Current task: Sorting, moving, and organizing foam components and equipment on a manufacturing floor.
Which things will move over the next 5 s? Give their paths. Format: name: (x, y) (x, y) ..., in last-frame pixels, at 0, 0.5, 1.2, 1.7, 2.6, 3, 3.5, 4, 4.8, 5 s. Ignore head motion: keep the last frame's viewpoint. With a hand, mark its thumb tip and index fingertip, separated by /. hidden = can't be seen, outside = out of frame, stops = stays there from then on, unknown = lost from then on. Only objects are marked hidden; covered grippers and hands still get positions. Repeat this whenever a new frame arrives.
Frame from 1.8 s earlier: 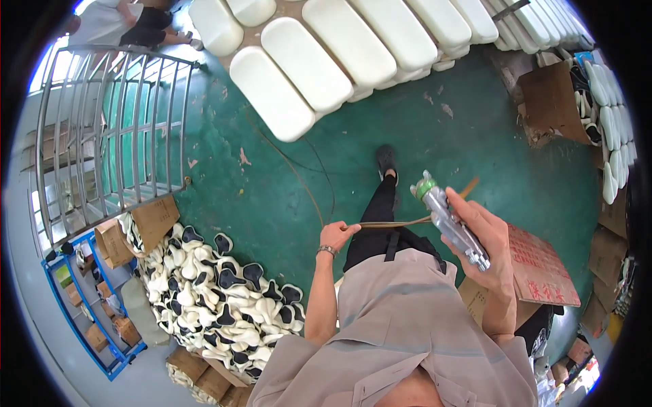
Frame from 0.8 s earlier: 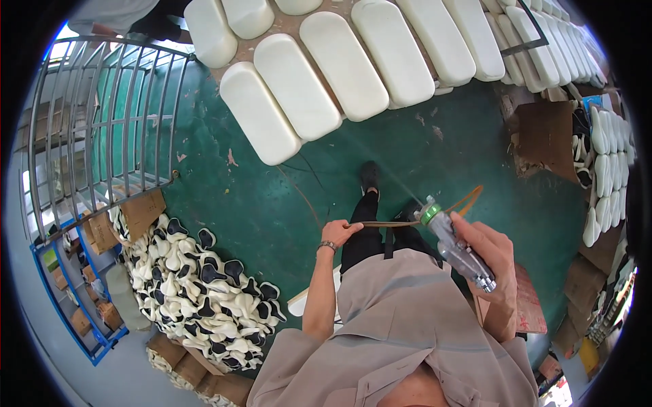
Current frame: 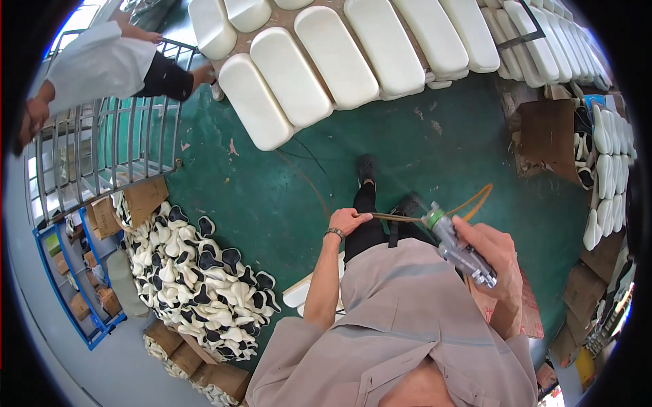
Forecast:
silver spray gun with green nozzle: (456, 244) (466, 244) (449, 212) (443, 208) (481, 191) (482, 200) (491, 240) (521, 253) (559, 151) (567, 153)
yellow-brown hose: (392, 217) (394, 216) (384, 197) (383, 195) (400, 201) (399, 200) (414, 215) (441, 229) (476, 173) (484, 170)
left hand: (371, 216)/(355, 222) (372, 215)/(356, 220) (367, 202)/(351, 210) (365, 203)/(350, 209) (368, 205)/(352, 212) (367, 203)/(351, 209) (380, 212)/(363, 217) (401, 225)/(385, 229) (432, 186)/(414, 193) (438, 184)/(420, 193)
right hand: (466, 259)/(461, 212) (475, 260)/(469, 215) (452, 232)/(452, 178) (450, 222)/(447, 168) (479, 210)/(489, 161) (487, 223)/(486, 174) (494, 261)/(500, 211) (518, 271)/(524, 233) (557, 172)/(559, 130) (566, 172)/(568, 134)

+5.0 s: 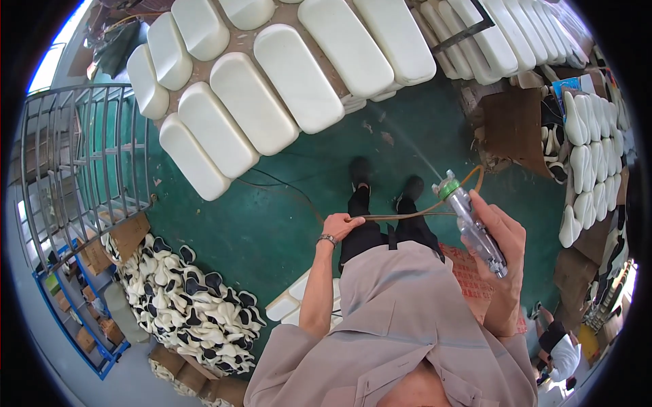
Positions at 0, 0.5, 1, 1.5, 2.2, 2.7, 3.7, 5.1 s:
silver spray gun with green nozzle: (470, 221) (511, 237) (533, 236) (545, 167) (560, 178) (572, 178) (576, 143) (576, 154)
yellow-brown hose: (392, 217) (429, 222) (454, 221) (468, 185) (480, 173) (503, 186) (513, 155) (507, 165)
left hand: (364, 220)/(349, 227) (396, 225)/(380, 235) (416, 224)/(401, 233) (423, 195)/(406, 205) (439, 186)/(421, 199) (462, 197)/(447, 209) (467, 171)/(449, 183) (456, 177)/(437, 186)
right hand: (468, 242)/(473, 196) (511, 249)/(511, 214) (535, 244)/(536, 212) (548, 187)/(550, 143) (564, 187)/(558, 151) (573, 189)/(574, 157) (580, 156)/(577, 120) (576, 171)/(580, 132)

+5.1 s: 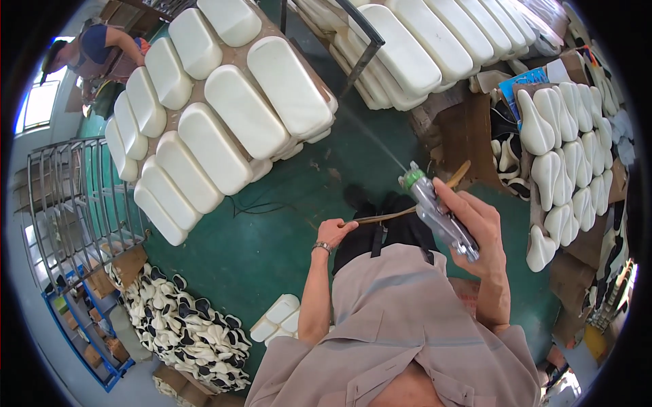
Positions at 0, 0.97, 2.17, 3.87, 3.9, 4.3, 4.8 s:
silver spray gun with green nozzle: (437, 211) (451, 21) hidden hidden hidden hidden hidden
yellow-brown hose: (382, 217) (417, 134) hidden hidden hidden hidden hidden
board of white foam pads: (201, 104) (201, 104) (221, 105) (67, 175) (67, 174) (68, 178) (68, 186)
left hand: (357, 223)/(341, 232) (370, 171)/(357, 182) (226, 218)/(229, 197) (82, 272)/(80, 264) (82, 273)/(81, 265) (86, 273)/(86, 271) (83, 267)/(81, 261)
right hand: (449, 231)/(440, 178) (446, 32)/(460, 18) (317, 63)/(315, 68) (107, 190)/(109, 183) (106, 190)/(108, 184) (94, 198)/(96, 191) (89, 196)/(91, 190)

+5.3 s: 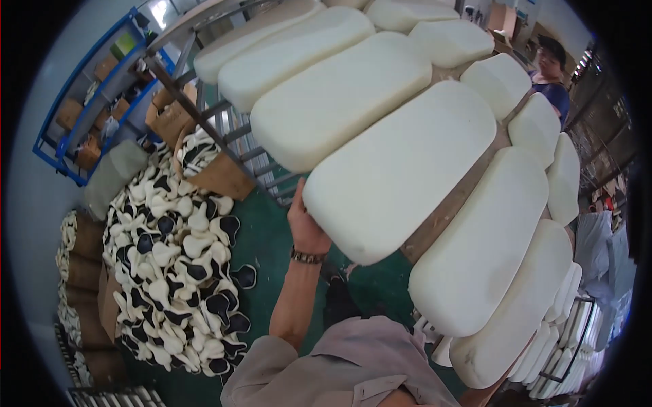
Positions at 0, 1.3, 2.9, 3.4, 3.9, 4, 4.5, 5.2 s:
board of white foam pads: (433, 112) (375, 85) (337, 50) (299, 41) (299, 41) (299, 41) hidden hidden
bare plywood sheet: (194, 16) (194, 16) (194, 16) (194, 16) outside (195, 9) (112, 138) (130, 293)
left hand: (306, 189)/(326, 174) (222, 97)/(234, 86) (244, 63)/(240, 64) (344, 59)/(348, 62) (266, 0)/outside outside (260, 82)/(259, 68) (230, 315)/(235, 308)
right hand: (506, 257)/(504, 252) (436, 163)/(436, 162) (458, 68)/(456, 63) outside outside unknown

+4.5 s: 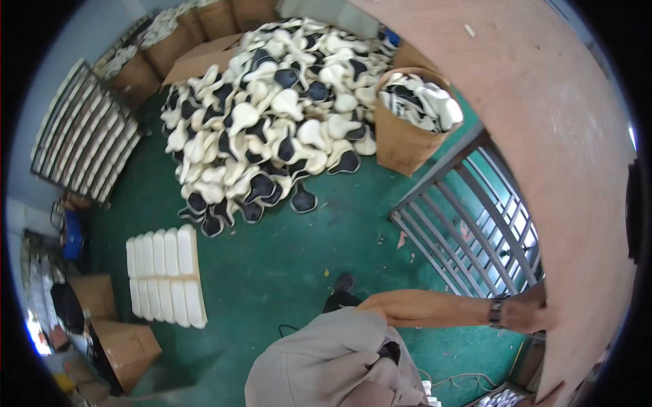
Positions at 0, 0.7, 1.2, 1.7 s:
bare plywood sheet: (565, 142) (304, 155) (242, 142) (198, 94)
left hand: (559, 311)/(572, 296) (277, 334)/(287, 333) (182, 269)/(186, 259) (145, 149)/(154, 141)
right hand: (546, 391)/(565, 382) (435, 401)/(464, 389) (383, 371)/(400, 371) (295, 212)/(290, 221)

